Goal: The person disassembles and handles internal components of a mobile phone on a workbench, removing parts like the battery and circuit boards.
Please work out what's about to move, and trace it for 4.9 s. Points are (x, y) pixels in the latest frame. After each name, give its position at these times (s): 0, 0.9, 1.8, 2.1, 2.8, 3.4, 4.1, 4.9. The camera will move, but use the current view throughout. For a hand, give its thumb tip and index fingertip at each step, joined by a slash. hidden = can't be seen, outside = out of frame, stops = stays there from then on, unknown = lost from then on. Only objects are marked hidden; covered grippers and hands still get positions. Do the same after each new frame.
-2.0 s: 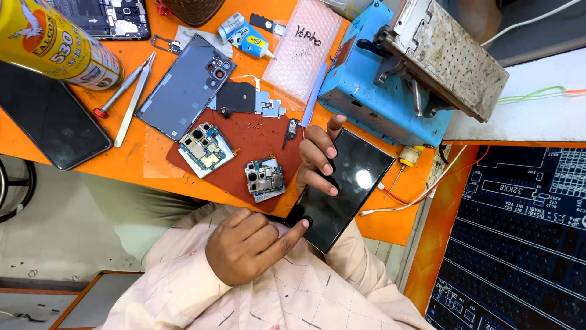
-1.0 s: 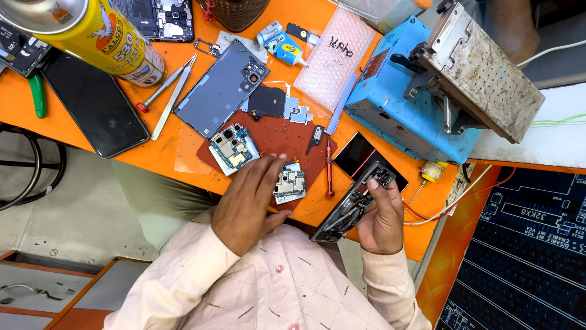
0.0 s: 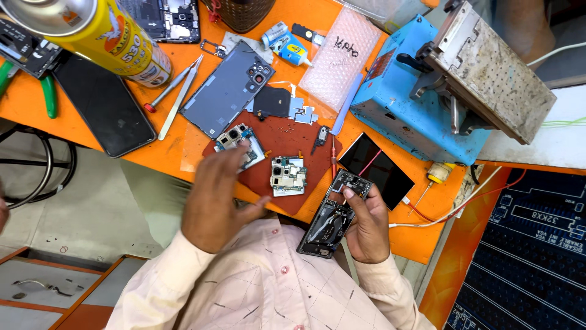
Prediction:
opened black phone body: (334, 215) (331, 214) (329, 210) (328, 208) (331, 211) (332, 215) (322, 217) (318, 226)
circuit board with cameras: (238, 146) (238, 146) (238, 146) (238, 146) (238, 146) (231, 156) stops
small red screwdriver: (333, 159) (333, 159) (333, 159) (333, 159) (333, 159) (333, 159) (333, 159) (345, 173)
left hand: (266, 202)/(247, 144) (247, 176)/(212, 112) (250, 183)/(205, 136) (245, 181)/(201, 135) (258, 190)/(215, 145) (285, 200)/(290, 150) (289, 256)/(288, 222) (299, 260)/(302, 237)
right hand: (349, 192)/(350, 183) (347, 192)/(345, 182) (341, 191)/(338, 178) (339, 192)/(338, 178) (345, 195)/(344, 183) (344, 200)/(343, 185) (332, 216)/(328, 198) (355, 217)/(353, 188)

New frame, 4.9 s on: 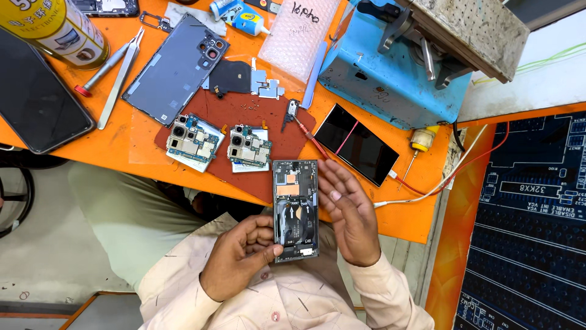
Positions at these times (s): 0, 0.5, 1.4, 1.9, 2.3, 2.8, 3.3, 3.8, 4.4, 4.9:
opened black phone body: (296, 210) (295, 199) (290, 187) (281, 179) stops
small red screwdriver: (311, 138) (295, 117) stops
left hand: (279, 251)/(280, 225) (280, 238)/(275, 221) (268, 230)/(259, 213) (250, 198)/(231, 172) (257, 200)/(235, 168) (257, 199)/(235, 170) (256, 199)/(235, 167) (255, 198)/(230, 165) (239, 192)/(221, 189) (236, 209)/(219, 187)
right hand: (334, 193)/(328, 164) (322, 192)/(331, 159) (310, 184)/(323, 156) (257, 174)/(253, 151) (260, 175)/(250, 152) (259, 174)/(251, 152) (266, 173)/(259, 151) (260, 168)/(256, 147) (256, 168)/(258, 121) (266, 181)/(268, 117)

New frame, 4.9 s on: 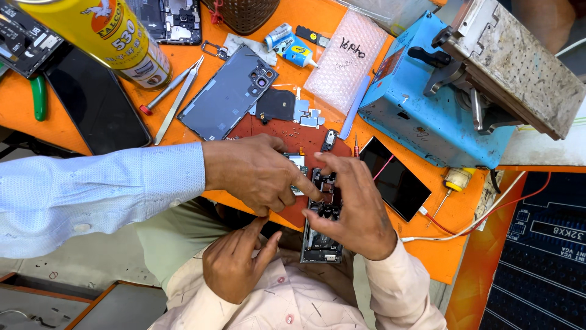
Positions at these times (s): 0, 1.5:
left hand: (276, 236)/(262, 214) (300, 263)/(306, 248)
right hand: (309, 214)/(320, 157) (340, 249)/(355, 217)

